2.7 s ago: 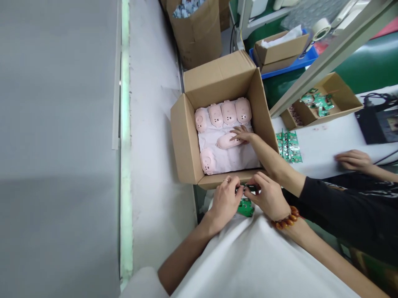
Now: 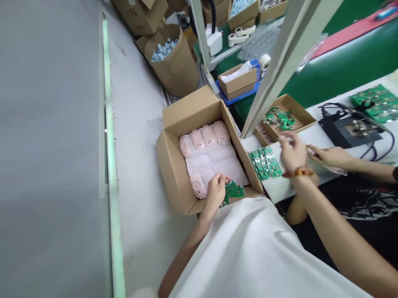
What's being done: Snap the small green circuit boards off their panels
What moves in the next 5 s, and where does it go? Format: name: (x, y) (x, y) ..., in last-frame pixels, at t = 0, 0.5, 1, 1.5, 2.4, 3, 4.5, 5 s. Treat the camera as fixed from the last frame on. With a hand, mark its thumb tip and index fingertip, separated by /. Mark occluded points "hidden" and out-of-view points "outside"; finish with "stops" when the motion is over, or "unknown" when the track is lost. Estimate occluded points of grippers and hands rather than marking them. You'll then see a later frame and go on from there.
small green circuit board piece: (233, 191) (238, 195) (238, 185) (238, 189) (248, 191) (255, 187) (243, 186) (260, 189)
left hand: (222, 175)/(229, 181) (237, 180)/(244, 190) (237, 187)/(235, 184) (243, 186)/(234, 187) (246, 187)/(239, 184) (247, 186)/(240, 184) (236, 181)/(241, 179) (247, 182)/(249, 180)
right hand: (277, 136)/(277, 137) (239, 188)/(239, 185) (249, 183)/(248, 181) (246, 185)/(250, 186) (249, 187)/(261, 182) (264, 179)/(265, 178) (242, 181)/(242, 181) (258, 182)/(259, 183)

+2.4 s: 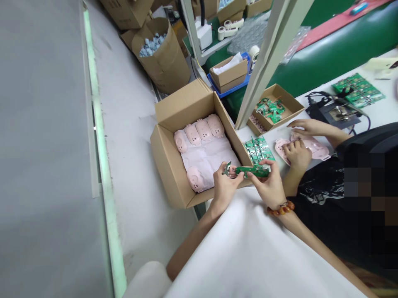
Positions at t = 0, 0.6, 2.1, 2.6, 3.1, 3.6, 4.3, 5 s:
small green circuit board piece: (247, 171) (249, 168) (236, 169) (249, 169) (251, 166) (245, 161) hidden hidden
left hand: (243, 172)/(236, 170) (244, 171)/(238, 170) (233, 168)/(237, 165) (243, 167)/(246, 165) (243, 169)/(247, 164) (238, 164)/(238, 161) (228, 169)/(233, 166) (233, 171)/(237, 168)
right hand: (246, 171)/(257, 166) (260, 163)/(260, 162) (239, 167)/(239, 167) (254, 166)/(256, 167) (248, 167)/(257, 163) (240, 158)/(241, 156) (262, 143)/(261, 139) (255, 147)/(255, 150)

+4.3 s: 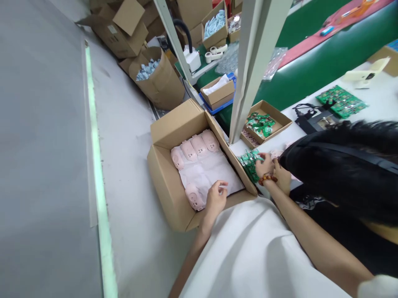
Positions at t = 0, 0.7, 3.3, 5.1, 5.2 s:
green circuit board panel: (251, 164) (254, 162) (263, 162) (202, 207) (201, 209)
left hand: (224, 190)/(229, 186) (230, 191)/(234, 188) (257, 169)/(248, 164) (200, 211)/(194, 213) (200, 213)/(194, 215)
right hand: (257, 158)/(256, 153) (251, 162)/(252, 164) unknown

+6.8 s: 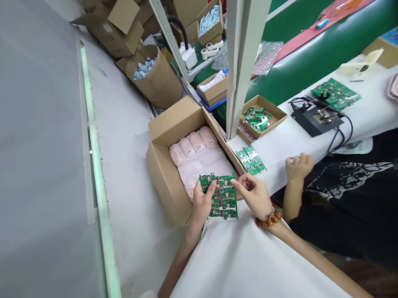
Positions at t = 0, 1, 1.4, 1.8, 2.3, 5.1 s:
green circuit board panel: (220, 196) (212, 211) (210, 222) (210, 220) (216, 213) (197, 180)
left hand: (215, 181)/(214, 183) (203, 194)/(205, 196) (203, 202)/(204, 202) (202, 200)/(204, 199) (215, 215)/(210, 202) (210, 199)/(205, 192)
right hand: (232, 181)/(241, 188) (226, 198)/(229, 203) (216, 213)/(235, 222) (218, 215)/(233, 226) (226, 220)/(241, 229) (225, 166)/(222, 174)

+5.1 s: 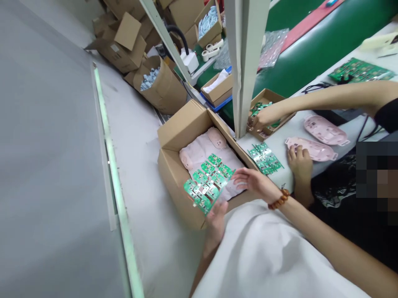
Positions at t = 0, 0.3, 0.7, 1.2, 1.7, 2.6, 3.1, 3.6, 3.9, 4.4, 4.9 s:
green circuit board panel: (209, 183) (225, 190) (229, 206) (233, 210) (236, 212) (241, 215) (239, 222) (240, 222) (243, 223) (244, 220) (223, 198)
thin green panel edge strip: hidden hidden hidden hidden (254, 211) (254, 209) (252, 213) (254, 213) (253, 209) (262, 206) (267, 162)
left hand: (224, 202)/(218, 195) (207, 185)/(210, 178) (219, 185)/(221, 186) (222, 188)/(223, 192) (224, 189)/(224, 193) (224, 195)/(228, 196) (222, 198)/(225, 201) (226, 206)/(230, 208) (233, 206)/(236, 208) (233, 204)/(234, 208) (211, 187)/(214, 189)
right hand: (237, 167)/(234, 175) (236, 167)/(241, 171) (232, 181)/(247, 190) (239, 187)/(253, 199) (246, 203)/(266, 212) (252, 217)/(271, 226) (253, 224)/(268, 237) (255, 234)/(271, 244) (259, 239)/(276, 251) (265, 225)/(281, 241) (266, 162)/(273, 169)

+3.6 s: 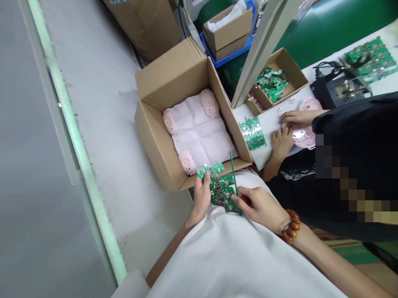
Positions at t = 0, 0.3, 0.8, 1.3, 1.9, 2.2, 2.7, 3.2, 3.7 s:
green circuit board panel: (220, 187) (222, 188) (222, 186) (206, 164) (226, 158) (226, 162) (232, 167) (240, 154) (241, 160)
thin green panel edge strip: (235, 180) (235, 177) (244, 174) (253, 138) hidden hidden hidden hidden hidden
left hand: (208, 172)/(211, 174) (215, 173)/(216, 175) (214, 171)/(214, 175) (196, 152)/(198, 155) (221, 146)/(218, 147) (219, 149)/(218, 151) (227, 160)/(226, 162) (234, 148)/(232, 147) (232, 145)/(230, 147)
right hand: (232, 197)/(244, 206) (235, 201)/(247, 211) (243, 191)/(254, 204) (252, 138)/(256, 145) (230, 159)/(234, 164) (233, 161)/(234, 167) (239, 184)/(234, 181) (248, 159)/(249, 151) (256, 156)/(251, 156)

